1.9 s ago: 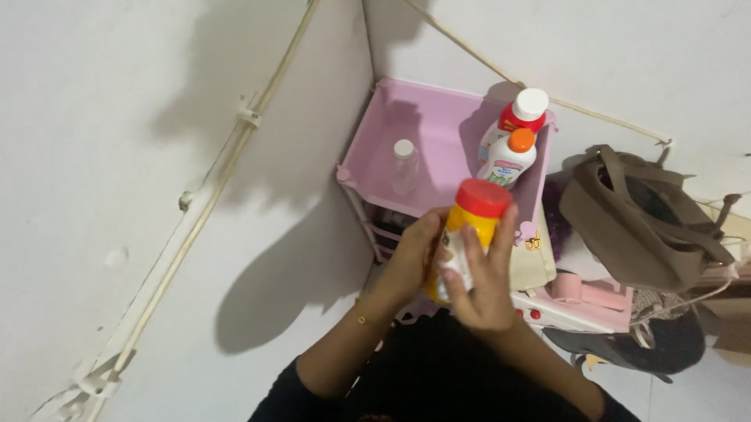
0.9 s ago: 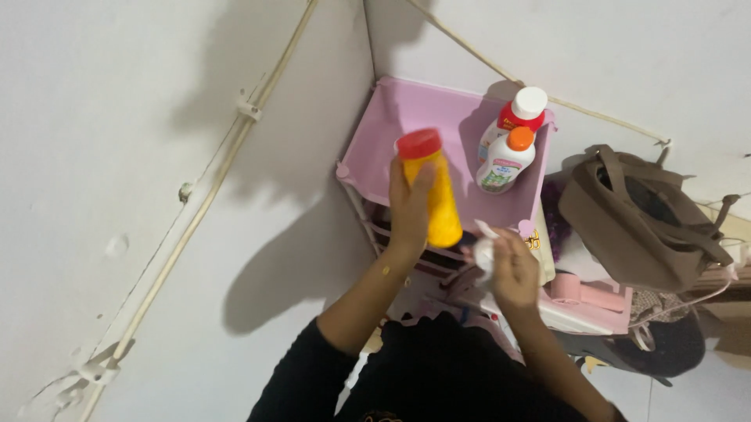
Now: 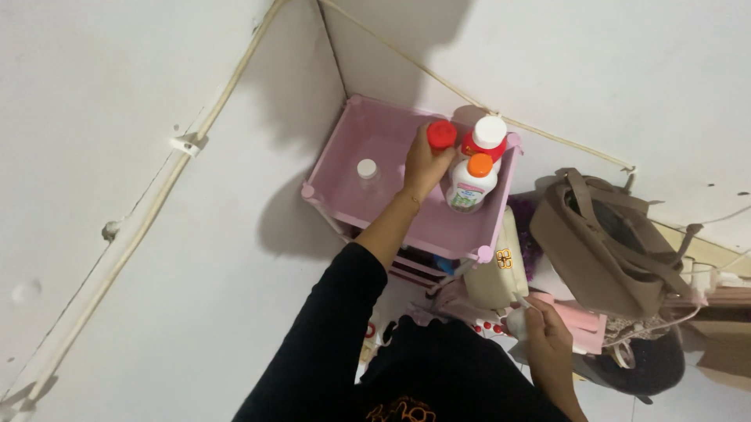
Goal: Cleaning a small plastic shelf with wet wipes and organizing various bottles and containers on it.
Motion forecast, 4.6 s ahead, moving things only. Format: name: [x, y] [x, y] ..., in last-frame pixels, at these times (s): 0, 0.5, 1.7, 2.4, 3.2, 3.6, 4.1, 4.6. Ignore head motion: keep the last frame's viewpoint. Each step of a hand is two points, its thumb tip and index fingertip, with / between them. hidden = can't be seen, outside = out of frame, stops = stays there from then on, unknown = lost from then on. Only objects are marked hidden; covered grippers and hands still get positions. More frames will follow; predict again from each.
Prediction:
small clear bottle with white cap: [368, 181] [368, 181] [438, 168] [429, 187] stops
white wet wipe: [518, 320] [515, 307] [509, 311] [455, 323] [450, 380] [485, 408] [506, 405] [526, 402]
left hand: [452, 147]/[437, 123] [443, 161]/[421, 127] [443, 183]/[429, 142] [373, 290]/[374, 275] [377, 350]/[377, 337] [411, 372]/[414, 362] [421, 256]/[418, 244] [424, 228]/[424, 211]
right hand: [533, 310]/[519, 302] [528, 298]/[516, 291] [521, 298]/[512, 292] [457, 315]/[447, 306] [445, 367]/[437, 357] [479, 398]/[471, 387] [504, 392]/[497, 380] [528, 391]/[525, 379]

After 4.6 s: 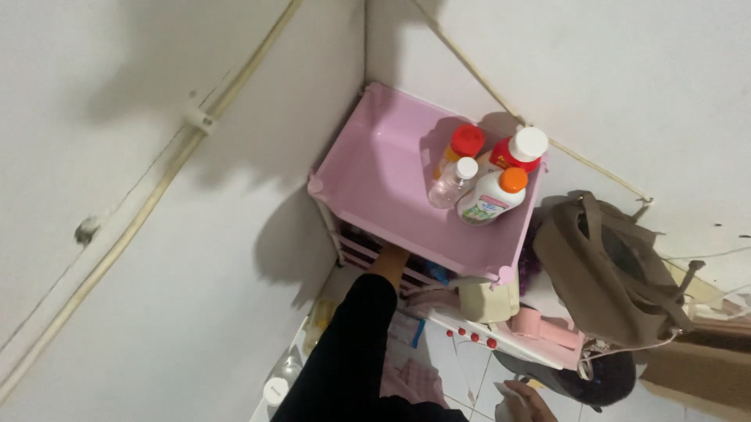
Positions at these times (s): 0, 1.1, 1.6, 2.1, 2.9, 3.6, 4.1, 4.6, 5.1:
small clear bottle with white cap: [452, 184] [452, 184] [452, 184] [452, 184] [421, 149] [434, 140] stops
white and lavender tube: hidden [436, 307] [397, 284] [449, 324] [532, 361] [542, 343] [476, 223] [477, 280] [489, 297]
white wet wipe: [507, 404] [421, 325] [431, 342] [465, 311] [525, 315] [535, 299] [469, 275] [515, 238] [566, 224]
left hand: [430, 224]/[430, 206] [407, 254]/[435, 252] [361, 213]/[395, 208] [456, 249]/[457, 235] [430, 161]/[418, 125] [451, 160]/[433, 117] [460, 255]/[465, 216] [442, 274]/[480, 304] [461, 297]/[478, 278]
right hand: [510, 394]/[507, 382] [421, 329]/[420, 286] [434, 326]/[436, 272] [458, 292]/[439, 289] [536, 327]/[504, 316] [546, 314]/[515, 298] [485, 270]/[497, 229] [511, 234]/[539, 176] [556, 227]/[593, 187]

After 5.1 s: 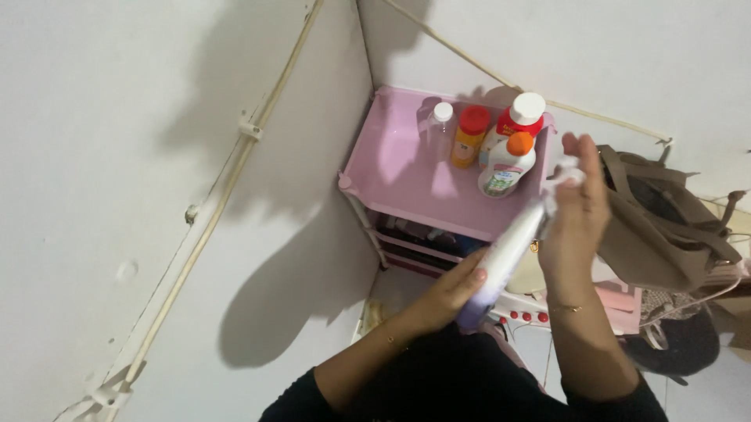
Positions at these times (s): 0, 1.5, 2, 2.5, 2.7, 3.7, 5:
white and lavender tube: [505, 260] [472, 151] stops
white wet wipe: [563, 179] [563, 316] [512, 315] [488, 362] [524, 380] [545, 401] [561, 411]
left hand: [478, 264]/[495, 247] [420, 206]/[419, 192] [398, 301]/[401, 290] [391, 336]/[393, 327] [422, 351]/[423, 342] [439, 337]/[438, 327] [437, 232]/[434, 223]
right hand: [553, 183]/[584, 142] [574, 294]/[569, 281] [508, 290]/[503, 277] [482, 349]/[475, 337] [512, 359]/[502, 345] [534, 380]/[522, 366] [565, 389]/[563, 389]

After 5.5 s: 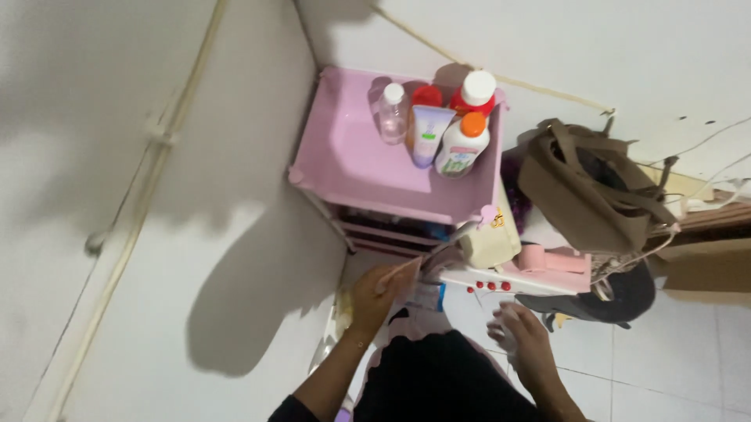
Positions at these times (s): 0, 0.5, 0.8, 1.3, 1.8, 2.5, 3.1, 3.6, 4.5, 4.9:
pink Lavojoy tube: [397, 278] [470, 255] [511, 283] [510, 302] [564, 353] [578, 289] [607, 310] [547, 250] [442, 221] [417, 237]
white wet wipe: [507, 336] [501, 284] [504, 322] [509, 365] [575, 274] [618, 310] [595, 330] [512, 357] [503, 315] [475, 316]
left hand: [400, 278]/[398, 269] [441, 260]/[466, 247] [474, 294]/[503, 282] [469, 316]/[500, 298] [521, 333]/[568, 344] [568, 355]/[533, 296] [532, 320]/[551, 292] [482, 282]/[520, 261] [416, 245]/[443, 230] [444, 271]/[438, 243]
right hand: [509, 314]/[501, 307] [500, 285]/[489, 262] [500, 315]/[515, 266] [509, 370]/[513, 318] [566, 284]/[576, 235] [595, 320]/[561, 291] [570, 315]/[636, 290] [512, 345]/[505, 290] [537, 285]/[490, 281] [508, 276]/[473, 251]

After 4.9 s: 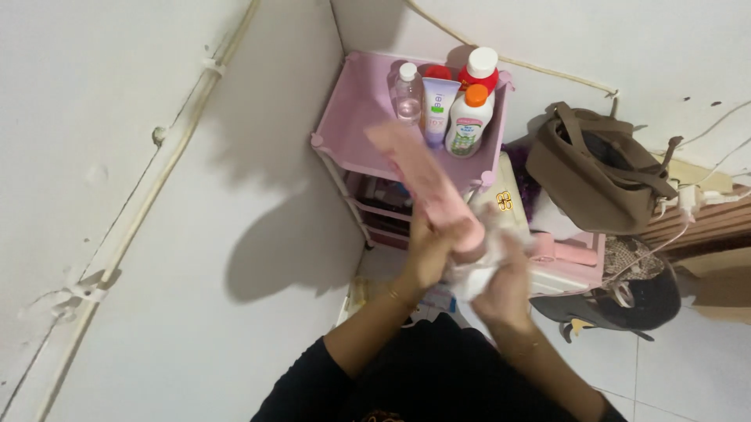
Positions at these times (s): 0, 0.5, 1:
pink Lavojoy tube: [429, 188] [403, 110] [429, 114]
white wet wipe: [479, 267] [503, 308] [543, 347]
left hand: [451, 216]/[448, 198] [420, 129]/[403, 114] [429, 132]/[422, 114]
right hand: [511, 229]/[481, 208] [525, 283]/[509, 277] [555, 337]/[548, 324]

